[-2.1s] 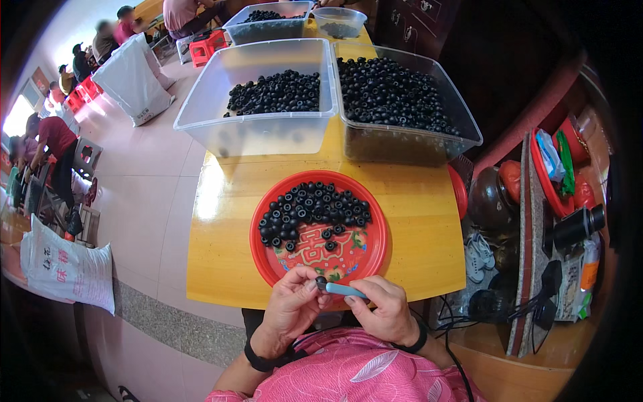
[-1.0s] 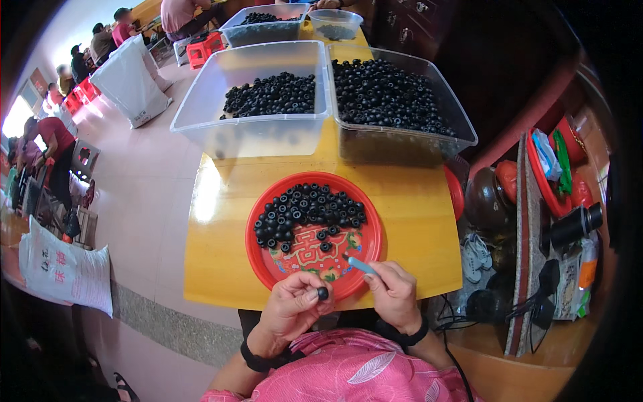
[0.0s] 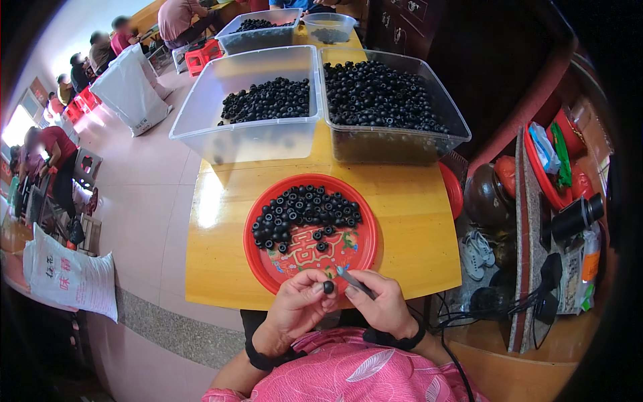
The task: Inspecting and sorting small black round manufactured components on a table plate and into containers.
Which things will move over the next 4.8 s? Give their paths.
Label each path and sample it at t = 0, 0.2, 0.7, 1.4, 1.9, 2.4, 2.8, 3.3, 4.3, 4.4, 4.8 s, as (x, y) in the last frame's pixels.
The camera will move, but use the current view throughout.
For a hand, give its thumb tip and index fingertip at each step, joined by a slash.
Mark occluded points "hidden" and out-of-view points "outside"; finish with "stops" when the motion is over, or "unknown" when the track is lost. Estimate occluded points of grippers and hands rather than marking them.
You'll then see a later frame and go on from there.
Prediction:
light blue utility knife: (356, 283) (347, 288) (342, 291) (366, 269) (352, 282) (351, 288) (343, 292) (370, 265) (397, 255) stops
small black round component: (329, 287) (325, 283) (323, 285) (327, 290) (338, 297) (329, 285) (326, 286) (329, 290) hidden hidden hidden
left hand: (320, 289)/(326, 282) (314, 284)/(322, 277) (311, 282)/(321, 277) (317, 289)/(325, 285) (329, 293)/(334, 289) (319, 285)/(324, 279) (316, 286)/(322, 278) (320, 294)/(326, 289) (278, 139)/(287, 131) (297, 170)/(303, 158) (321, 254)/(324, 240)
right hand: (347, 292)/(344, 278) (355, 296)/(354, 277) (352, 300)/(350, 280) (369, 277)/(369, 263) (343, 296)/(335, 284) (357, 297)/(356, 277) (354, 301)/(351, 281) (370, 277)/(373, 259) (391, 269)/(385, 267) stops

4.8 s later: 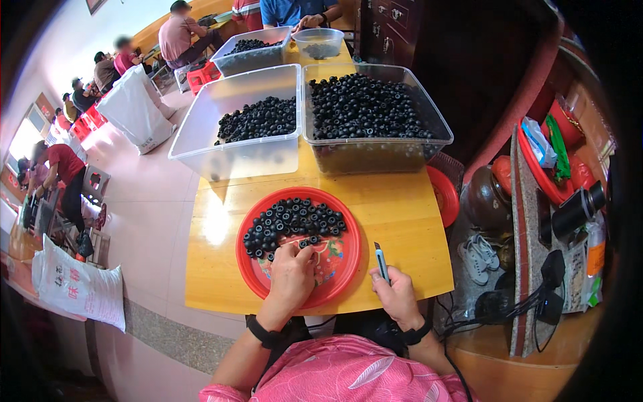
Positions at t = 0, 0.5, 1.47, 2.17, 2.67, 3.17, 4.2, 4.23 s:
light blue utility knife: (383, 265) (385, 266) (331, 289) (320, 298) (322, 296) (320, 298) (338, 283) (338, 283)
small black round component: (309, 261) (309, 269) (303, 292) (302, 288) (302, 287) (302, 290) (322, 295) (322, 295)
left hand: (310, 263)/(312, 249) (308, 273)/(309, 261) (295, 296)/(302, 287) (292, 291)/(298, 281) (293, 290)/(296, 282) (294, 293)/(298, 284) (313, 297)/(316, 288) (313, 297)/(316, 289)
right hand: (375, 276)/(371, 276) (376, 278)/(373, 277) (325, 297)/(321, 282) (331, 309)/(327, 287) (333, 307)/(330, 285) (334, 306)/(328, 284) (328, 294)/(320, 286) (330, 294)/(320, 287)

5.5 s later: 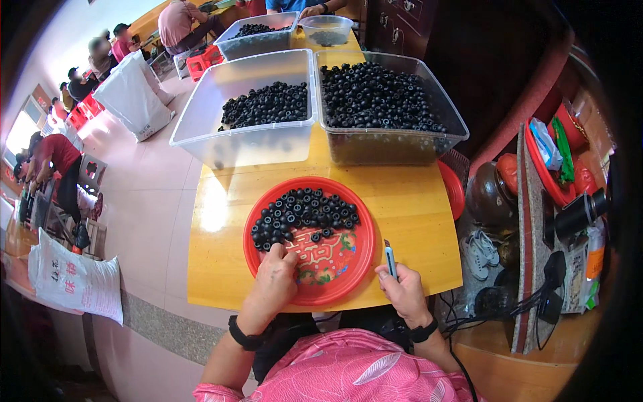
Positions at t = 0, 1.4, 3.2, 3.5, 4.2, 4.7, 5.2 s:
light blue utility knife: (391, 261) (324, 296) (398, 261) (395, 262) (391, 263) (391, 264) (342, 289)
left hand: (291, 269)/(296, 257) (297, 290)/(302, 278) (283, 191)/(288, 194) (278, 181)/(279, 170) (295, 236)/(293, 225) (303, 290)/(306, 276) (298, 292)/(302, 282)
right hand: (382, 273)/(377, 271) (336, 306)/(334, 285) (387, 274)/(381, 274) (385, 275)/(381, 274) (382, 276)/(379, 276) (383, 276)/(378, 275) (347, 299)/(348, 284)

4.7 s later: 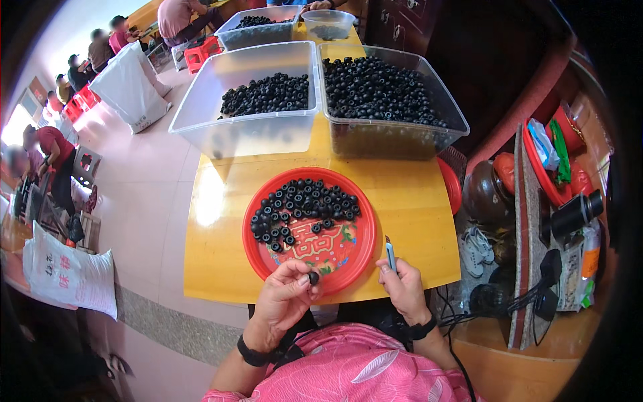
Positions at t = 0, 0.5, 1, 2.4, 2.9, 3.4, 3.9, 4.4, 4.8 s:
light blue utility knife: (391, 257) (343, 281) (329, 291) (338, 281) (363, 266) (387, 259) (387, 260) (353, 275) (348, 276)
small black round component: (313, 277) (306, 280) (309, 281) (325, 292) (312, 269) hidden hidden hidden hidden
small black round component: (276, 247) (276, 247) (276, 247) (276, 247) (276, 247) (276, 247) (303, 265) (331, 282) (328, 287)
right hand: (383, 269)/(378, 268) (348, 292)/(349, 276) (338, 301)/(340, 282) (329, 293)/(326, 286) (359, 280)/(353, 274) (378, 270)/(373, 270) (376, 270)/(373, 269) (351, 285)/(344, 282) (338, 286)/(333, 292)

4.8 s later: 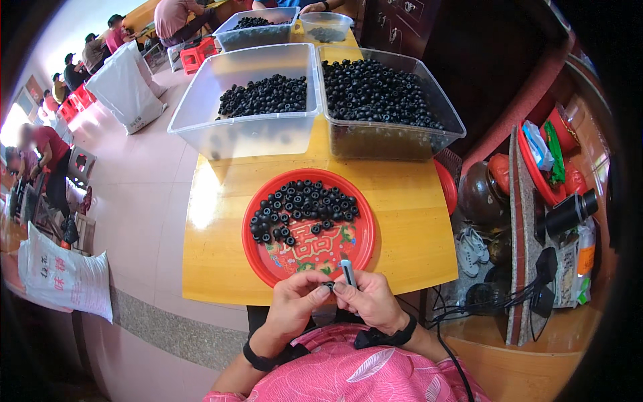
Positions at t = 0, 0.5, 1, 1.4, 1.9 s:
light blue utility knife: (349, 275) (343, 283) (337, 288) (337, 291) (360, 276)
small black round component: (329, 286) (317, 278) (320, 281) stops
left hand: (326, 288)/(329, 278) (308, 279)/(314, 272) (309, 282)/(315, 272) (310, 290)/(317, 279) (314, 286)/(321, 278)
right hand: (339, 285)/(334, 292) (350, 292)/(350, 275) (347, 298)/(346, 278) (349, 298)/(346, 278) (352, 281)/(351, 269)

